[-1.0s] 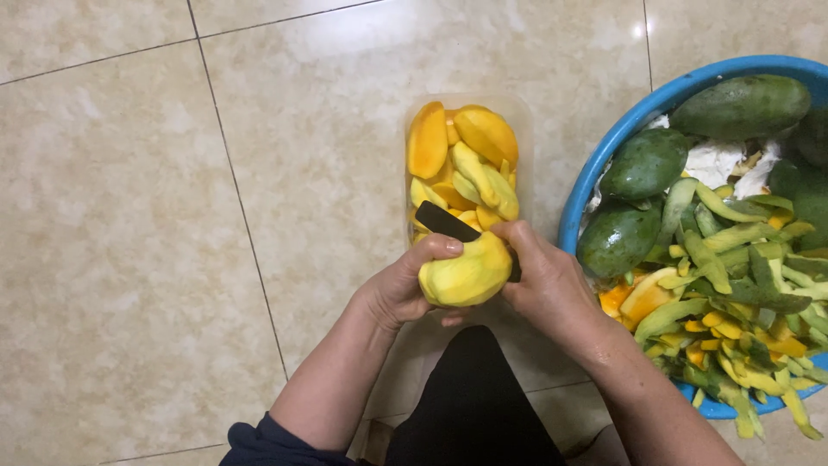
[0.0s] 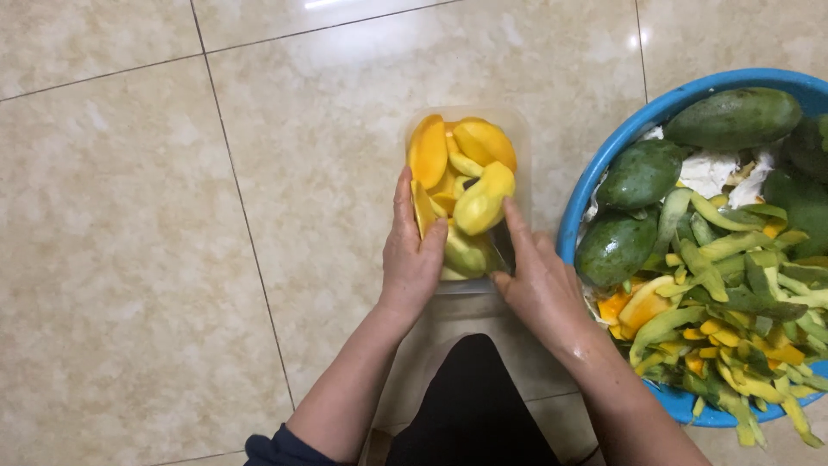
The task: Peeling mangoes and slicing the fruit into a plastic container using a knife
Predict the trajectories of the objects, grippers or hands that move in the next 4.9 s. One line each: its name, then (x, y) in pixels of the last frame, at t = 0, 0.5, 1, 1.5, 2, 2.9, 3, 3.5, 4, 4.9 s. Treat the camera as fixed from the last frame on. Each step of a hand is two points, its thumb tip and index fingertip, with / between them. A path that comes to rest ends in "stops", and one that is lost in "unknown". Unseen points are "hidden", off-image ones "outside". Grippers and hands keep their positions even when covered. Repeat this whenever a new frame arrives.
dark-bladed knife: (505, 249) (532, 292) (493, 319) (495, 284) (509, 295) (508, 290) (508, 285) (526, 280) (529, 274) (512, 267)
peeled yellow mango: (431, 217) (428, 216) (446, 221) (466, 240) (480, 254) (467, 278) (467, 274) (484, 257) (491, 259) (467, 263)
pale yellow mango slice: (484, 198) (480, 175) stops
left hand: (442, 219)/(402, 163) (401, 191)/(419, 151) (416, 180)/(439, 162) (441, 194)/(461, 190) (454, 200)/(488, 204) (465, 215)/(488, 236) (462, 207)/(495, 228) (478, 269)/(499, 220) (489, 257)/(491, 262) (447, 267)/(468, 233)
right hand: (499, 277)/(508, 200) (527, 287)/(525, 226) (482, 341)/(500, 264) (475, 300)/(488, 230) (491, 322)/(506, 239) (501, 319)/(497, 268) (490, 309)/(492, 250) (514, 313)/(519, 225) (513, 301)/(519, 221) (500, 295)/(495, 221)

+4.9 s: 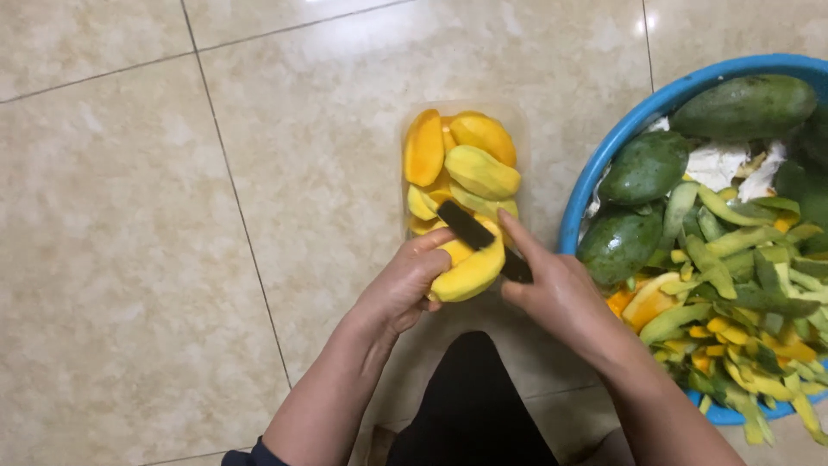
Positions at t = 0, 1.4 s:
dark-bladed knife: (514, 265) outside
peeled yellow mango: (468, 261) (706, 190)
left hand: (448, 266)/(469, 231) (636, 173)/(651, 116)
right hand: (502, 294)/(497, 219) outside

